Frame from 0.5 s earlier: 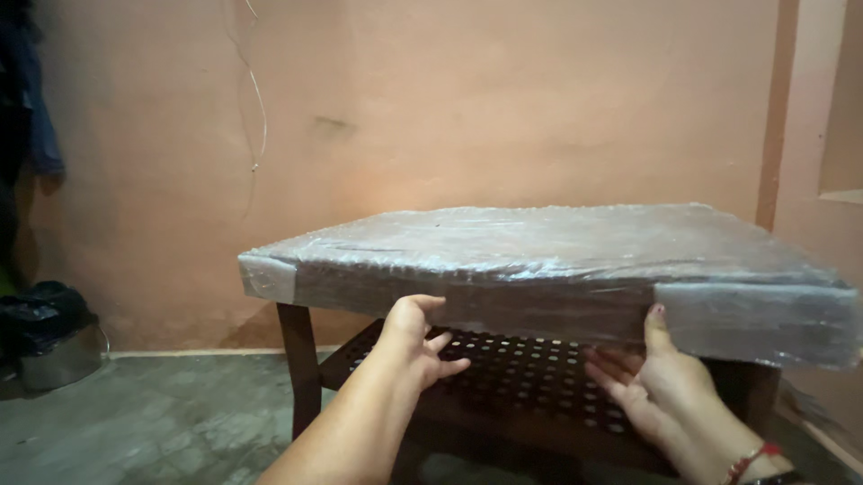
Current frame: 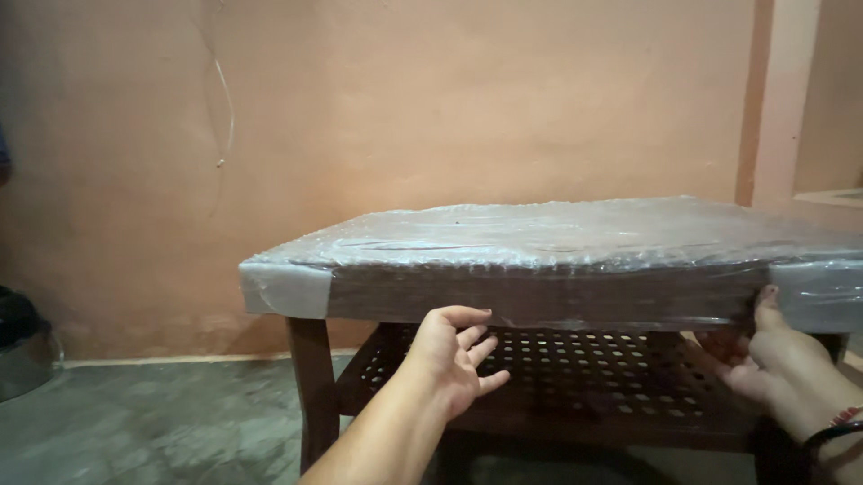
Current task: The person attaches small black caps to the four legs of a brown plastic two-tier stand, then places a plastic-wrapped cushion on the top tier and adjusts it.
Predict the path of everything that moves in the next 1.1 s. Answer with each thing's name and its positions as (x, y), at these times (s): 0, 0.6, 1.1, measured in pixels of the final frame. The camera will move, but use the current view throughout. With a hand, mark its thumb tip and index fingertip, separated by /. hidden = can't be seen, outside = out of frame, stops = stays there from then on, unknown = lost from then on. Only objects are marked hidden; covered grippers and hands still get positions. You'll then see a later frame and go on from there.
plastic-wrapped brown cushion: (566, 261) (556, 258) (524, 258)
left hand: (479, 313)/(477, 314) (463, 278)/(451, 305) (462, 275)/(458, 300)
right hand: (764, 294)/(724, 309) (665, 267)/(631, 320) (645, 247)/(620, 292)

